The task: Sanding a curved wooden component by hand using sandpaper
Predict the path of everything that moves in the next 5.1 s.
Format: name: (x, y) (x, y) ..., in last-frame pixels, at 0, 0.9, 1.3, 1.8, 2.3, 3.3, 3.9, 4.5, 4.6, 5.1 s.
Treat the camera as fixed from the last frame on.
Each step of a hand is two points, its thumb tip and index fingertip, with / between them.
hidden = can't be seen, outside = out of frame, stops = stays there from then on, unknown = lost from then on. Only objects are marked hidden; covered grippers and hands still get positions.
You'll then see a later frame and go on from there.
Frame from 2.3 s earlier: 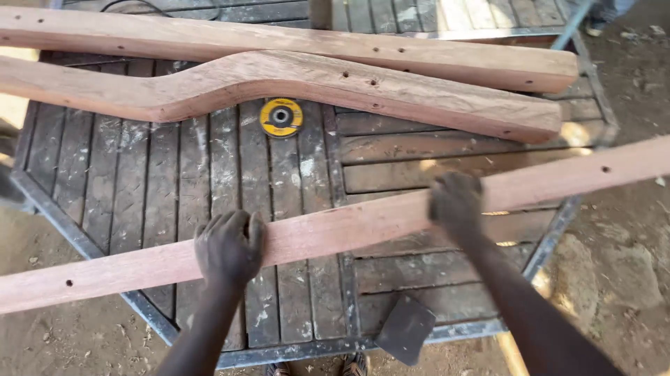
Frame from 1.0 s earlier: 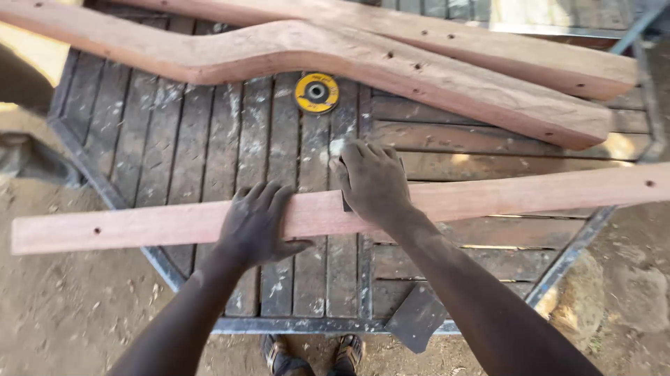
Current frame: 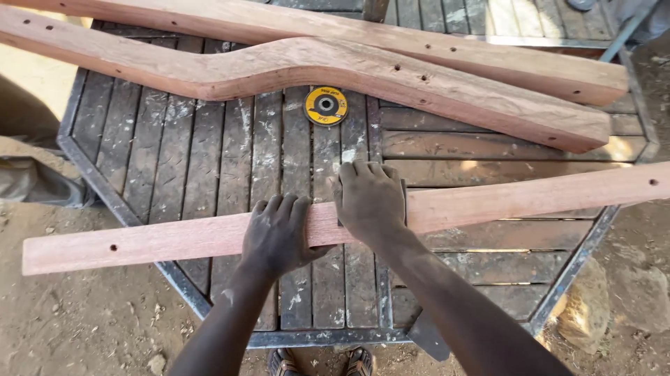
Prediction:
dark sandpaper sheet: (372, 201) (417, 196) (437, 199) (427, 202) (410, 211) (471, 202) (402, 214) (369, 210) (368, 205) (307, 222)
left hand: (326, 249)/(309, 203) (325, 250)/(309, 203) (326, 250)/(310, 202) (324, 251)/(308, 204) (322, 255)/(307, 205) (322, 250)/(307, 202) (323, 251)/(307, 203) (322, 250)/(307, 201) (297, 253)/(290, 204) (267, 260)/(258, 216)
right hand: (333, 184)/(344, 180) (381, 162)/(395, 170) (410, 166)/(415, 176) (407, 176)/(410, 175) (375, 192)/(384, 188) (455, 183)/(461, 186) (372, 203)/(380, 197) (326, 199)/(339, 189) (332, 200)/(343, 189) (254, 207)/(267, 201)

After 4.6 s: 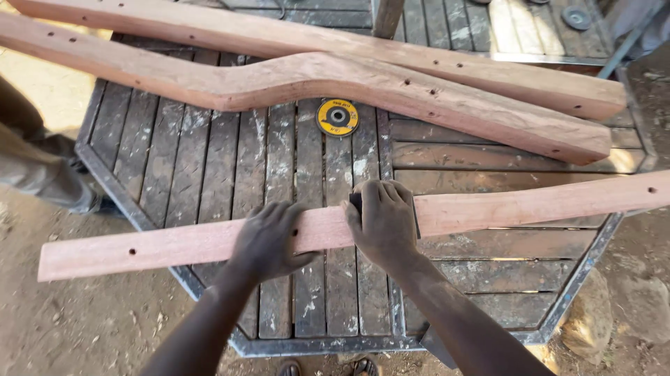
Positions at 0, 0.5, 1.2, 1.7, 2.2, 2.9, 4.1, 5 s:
dark sandpaper sheet: (385, 212) (327, 228) (309, 232) (431, 212) (431, 211) (414, 210) (235, 232) (245, 230)
left hand: (314, 259)/(307, 211) (284, 266)/(276, 223) (272, 264)/(265, 225) (278, 265)/(268, 221) (283, 269)/(266, 220) (279, 268)/(266, 220) (210, 279)/(190, 237) (211, 283)/(192, 233)
right hand: (350, 206)/(360, 196) (275, 213)/(287, 207) (255, 216)/(271, 213) (417, 178)/(430, 183) (410, 176)/(420, 180) (403, 185)/(400, 184) (184, 220)/(188, 212) (188, 232)/(194, 211)

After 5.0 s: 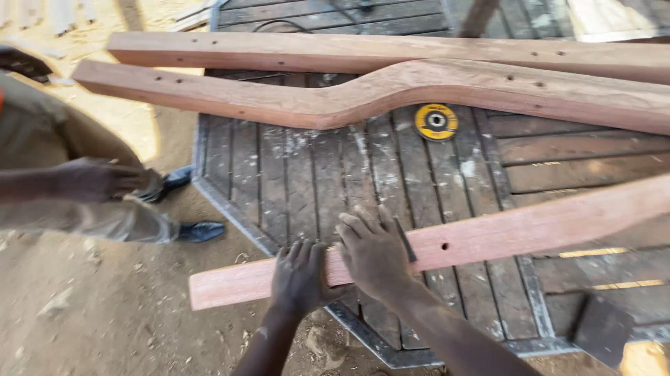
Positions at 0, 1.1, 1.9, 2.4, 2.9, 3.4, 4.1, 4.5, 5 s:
dark sandpaper sheet: (392, 240) (544, 214) (435, 241) (571, 213) (520, 223) (493, 238) (578, 208) (599, 191) (605, 196)
long pinkish curved wooden piece: (508, 232) (510, 230) (487, 228) (506, 230) (507, 232) (521, 227) (530, 218) (552, 216) (559, 222)
left hand: (352, 295)/(325, 248) (341, 285)/(316, 251) (342, 280)/(316, 249) (341, 280)/(317, 246) (340, 281)/(317, 248) (338, 277)/(315, 248) (426, 243)/(389, 236) (505, 219)/(480, 220) (513, 221)/(485, 216)
right hand: (337, 247)/(337, 227) (504, 177)/(517, 176) (403, 227)/(406, 208) (521, 179)/(528, 174) (468, 193)/(487, 181) (432, 230)/(438, 196) (523, 187)/(528, 162) (567, 179)/(568, 157) (581, 183)/(570, 155)

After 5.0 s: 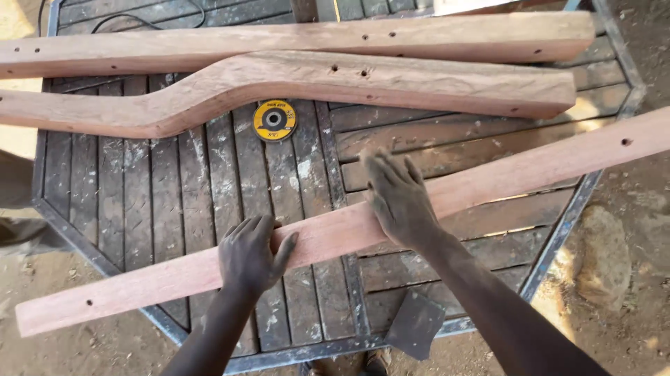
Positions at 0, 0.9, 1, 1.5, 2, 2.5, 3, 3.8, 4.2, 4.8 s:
dark sandpaper sheet: (398, 196) (449, 201) (446, 197) (507, 164) (394, 210) (406, 204) (474, 192) (470, 218) (475, 205) (408, 216)
long pinkish curved wooden piece: (351, 228) (352, 225) (348, 224) (354, 221) (349, 226) (347, 223) (353, 210) (353, 224) (343, 221) (346, 226)
right hand: (373, 185)/(367, 154) (446, 184)/(445, 156) (445, 208)/(450, 169) (547, 167)/(531, 160) (377, 222)/(373, 196) (399, 224)/(392, 205) (439, 227)/(433, 206) (447, 238)/(436, 212) (447, 228)/(442, 202) (398, 231)/(395, 216)

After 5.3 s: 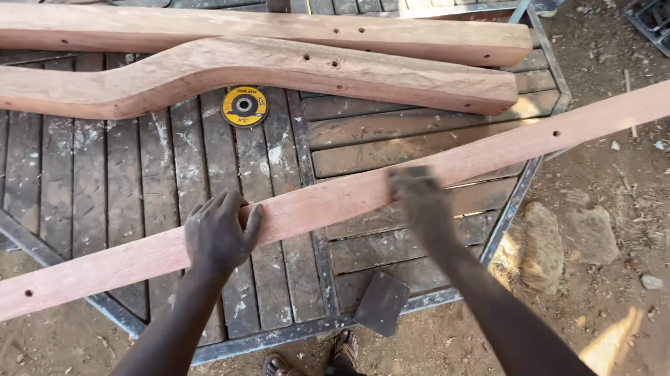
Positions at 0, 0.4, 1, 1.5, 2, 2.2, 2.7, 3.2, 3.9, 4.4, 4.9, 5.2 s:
dark sandpaper sheet: (411, 182) (419, 178) (388, 207) (426, 200) (382, 213) (414, 207) (361, 222) (376, 210) (373, 225) (396, 219) (373, 211) (416, 194)
left hand: (262, 211)/(244, 215) (264, 213)/(245, 215) (265, 210)/(245, 213) (260, 210)/(241, 214) (261, 212)/(242, 215) (262, 213)/(243, 213) (261, 211)/(245, 213) (282, 243)/(261, 194) (287, 246)/(265, 199) (274, 247)/(264, 198) (287, 243)/(262, 201) (285, 244)/(263, 202)
right hand: (394, 196)/(385, 188) (399, 191)/(389, 183) (375, 219)/(369, 202) (400, 214)/(395, 204) (357, 246)/(356, 221) (396, 228)/(400, 204) (354, 239)/(366, 213) (358, 211)/(385, 199) (383, 224)/(386, 214) (387, 218)/(396, 217) (365, 214)/(368, 206) (406, 191)/(401, 194)

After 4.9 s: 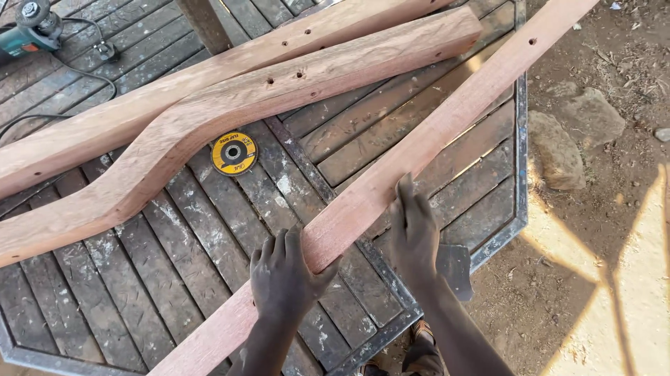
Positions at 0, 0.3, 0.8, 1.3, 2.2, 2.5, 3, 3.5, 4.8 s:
dark sandpaper sheet: (406, 192) (437, 156) (411, 179) (397, 183) (383, 196) (400, 164) (377, 185) (383, 182) (394, 208)
long pinkish curved wooden piece: (351, 212) (352, 213) (350, 216) (353, 216) (344, 226) (343, 219) (341, 216) (342, 216) (351, 214)
right hand: (402, 198)/(398, 190) (426, 158)/(421, 164) (409, 171)/(398, 179) (393, 190)/(390, 176) (389, 206)/(377, 190) (395, 168)/(386, 164) (378, 196)/(365, 194) (375, 196)/(366, 196) (394, 230)/(378, 214)

